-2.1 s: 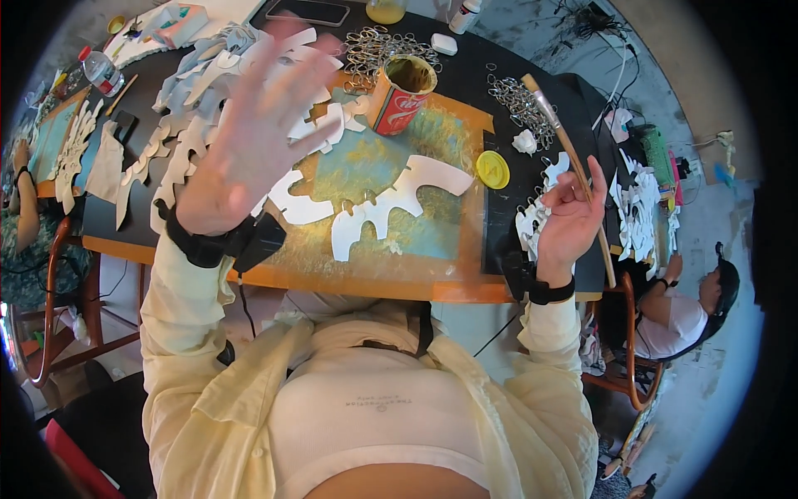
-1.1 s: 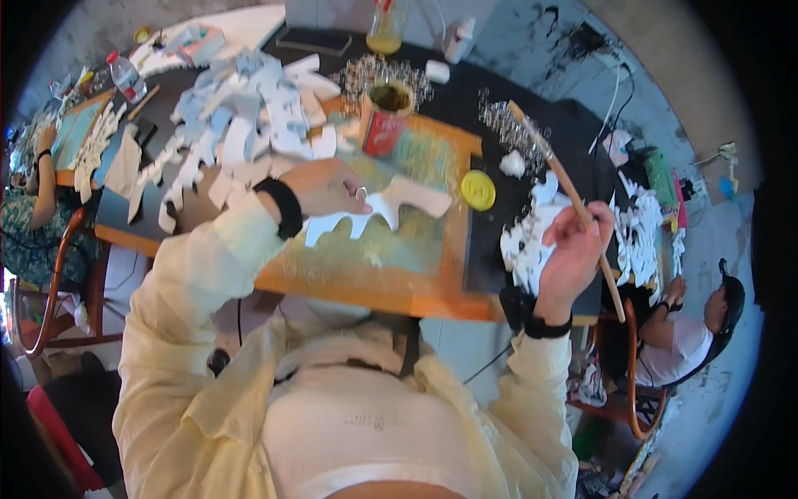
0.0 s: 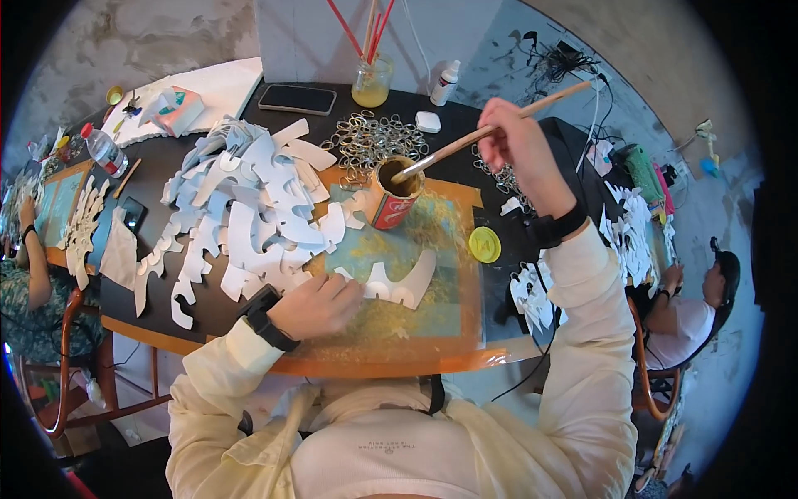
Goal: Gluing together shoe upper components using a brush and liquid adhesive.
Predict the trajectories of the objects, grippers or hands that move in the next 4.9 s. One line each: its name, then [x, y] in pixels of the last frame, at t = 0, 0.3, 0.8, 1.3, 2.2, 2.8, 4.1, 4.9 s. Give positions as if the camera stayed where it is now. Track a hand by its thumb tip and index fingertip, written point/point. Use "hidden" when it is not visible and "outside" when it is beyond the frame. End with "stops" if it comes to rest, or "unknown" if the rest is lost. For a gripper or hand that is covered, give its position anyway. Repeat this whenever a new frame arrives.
long wooden glue brush: [491, 128] [511, 145] [459, 138] [504, 127] [470, 129] [517, 135] [467, 328] [477, 302]
right hand: [488, 116]/[482, 131] [524, 128]/[516, 142] [433, 145]/[440, 159] [511, 110]/[501, 126] [453, 124]/[452, 142] [526, 121]/[521, 133] [456, 322]/[454, 321] [478, 293]/[470, 297]

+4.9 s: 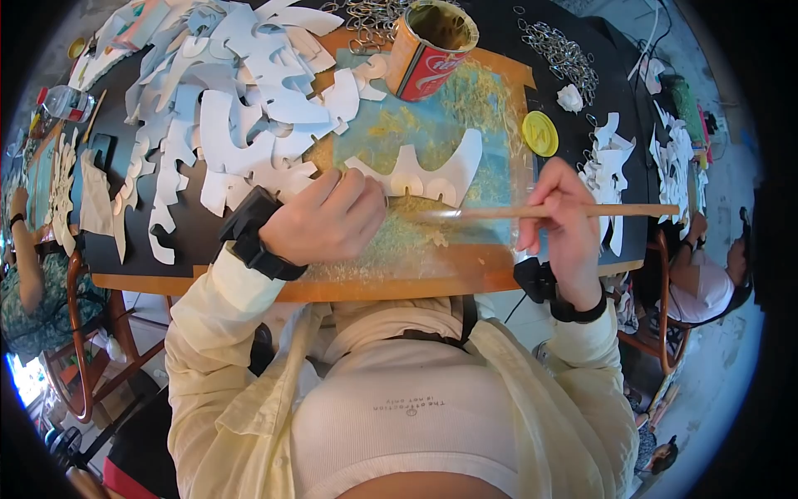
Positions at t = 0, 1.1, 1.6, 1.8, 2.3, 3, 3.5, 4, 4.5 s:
long wooden glue brush: [546, 212] [543, 250] [547, 261] [565, 255] [551, 271] [525, 250] [566, 208] [543, 272] [639, 60]
right hand: [549, 200]/[537, 203] [523, 244]/[525, 240] [531, 248]/[528, 246] [554, 242]/[549, 244] [534, 259]/[531, 261] [501, 236]/[502, 233] [577, 196]/[567, 201] [526, 266]/[528, 264] [627, 38]/[619, 51]

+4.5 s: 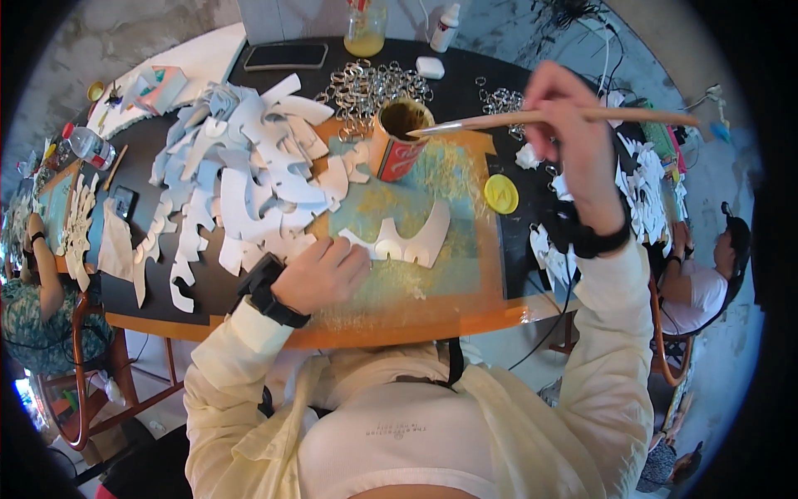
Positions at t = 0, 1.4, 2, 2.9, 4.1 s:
long wooden glue brush: [551, 116] [566, 96] [516, 306] [512, 307] [514, 281]
right hand: [540, 100]/[534, 114] [557, 86]/[552, 100] [514, 302]/[515, 294] [499, 297]/[502, 297] [512, 271]/[505, 276]

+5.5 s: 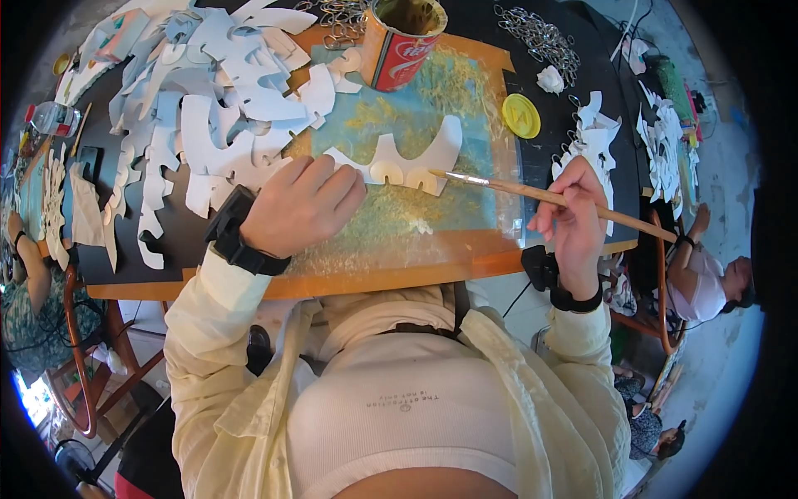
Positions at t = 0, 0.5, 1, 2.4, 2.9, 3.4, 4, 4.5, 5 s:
long wooden glue brush: [555, 198] [552, 207] [546, 188] [540, 202] [533, 221] [519, 170] [497, 159] [497, 159] hidden
white shoe upper piece with metal rings: [393, 165] [393, 165] [393, 165] [393, 165] [393, 165] [396, 169] [401, 169] [438, 118] [469, 107]
left hand: [331, 195]/[349, 181] [331, 195]/[349, 180] [332, 195]/[349, 178] [331, 193]/[349, 178] [329, 197]/[348, 179] [337, 187]/[367, 163] [382, 179]/[372, 114] [430, 128]/[375, 94] [451, 147]/[413, 105]
right hand: [571, 186]/[560, 192] [568, 193]/[557, 201] [579, 169]/[567, 178] [554, 187]/[545, 195] [536, 204]/[527, 214] [525, 155]/[524, 126] [522, 175]/[513, 146] [452, 189]/[441, 159] [466, 132]/[447, 140]

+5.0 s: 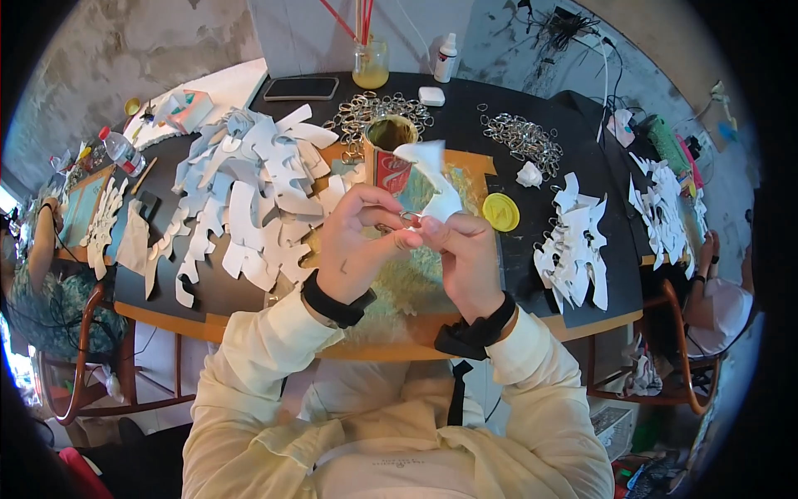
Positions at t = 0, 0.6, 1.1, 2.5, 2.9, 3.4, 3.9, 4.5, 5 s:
white shoe upper piece with metal rings: [436, 206] [441, 219] [416, 219] [424, 227] [427, 230] [420, 229] [428, 226] [426, 223] [425, 212]
left hand: [416, 235]/[390, 206] [407, 237]/[403, 229] [395, 209]/[405, 212] [409, 249]/[406, 238] [414, 251]/[413, 240] [413, 246]/[407, 242] [414, 252]/[404, 247] [422, 256]/[410, 241] [405, 227]/[401, 227]
right hand: [426, 223]/[415, 231] [425, 223]/[409, 223] [439, 205]/[421, 208] [430, 209]/[415, 211] [434, 208]/[417, 206] [431, 207]/[415, 212] [448, 203]/[431, 207] [444, 206]/[430, 208] [427, 214]/[417, 221]

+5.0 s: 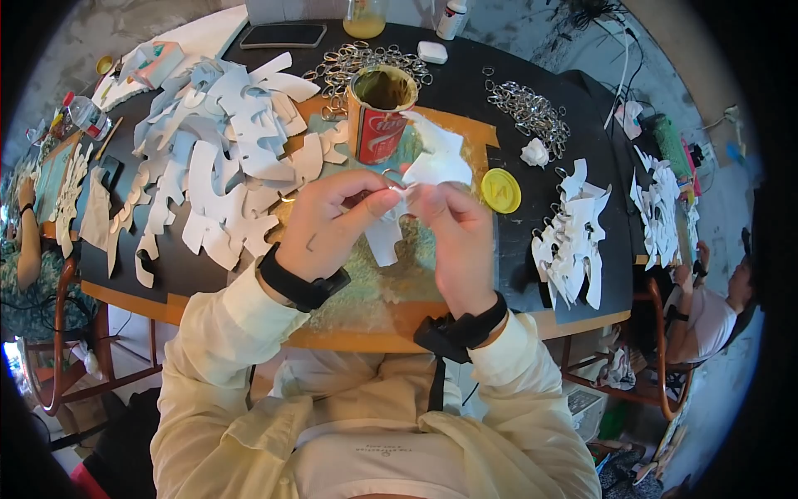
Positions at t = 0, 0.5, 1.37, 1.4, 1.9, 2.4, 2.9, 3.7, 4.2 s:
white shoe upper piece with metal rings: [418, 185] [385, 177] [361, 164] [361, 163] [363, 163] [367, 172] [376, 181] [368, 168] [374, 190]
left hand: [394, 202]/[388, 200] [370, 208]/[369, 194] [300, 194]/[324, 210] [299, 196]/[324, 212] [300, 195]/[327, 215] [307, 191]/[331, 219] [323, 195]/[334, 217] [307, 192]/[334, 219] [319, 196]/[331, 219]
right hand: [422, 189]/[408, 195] [414, 209]/[402, 177] [431, 195]/[425, 185] [430, 195]/[424, 186] [439, 181]/[434, 172] [449, 184]/[444, 183] [479, 169]/[461, 207] [450, 170]/[446, 170] [492, 165]/[474, 200]

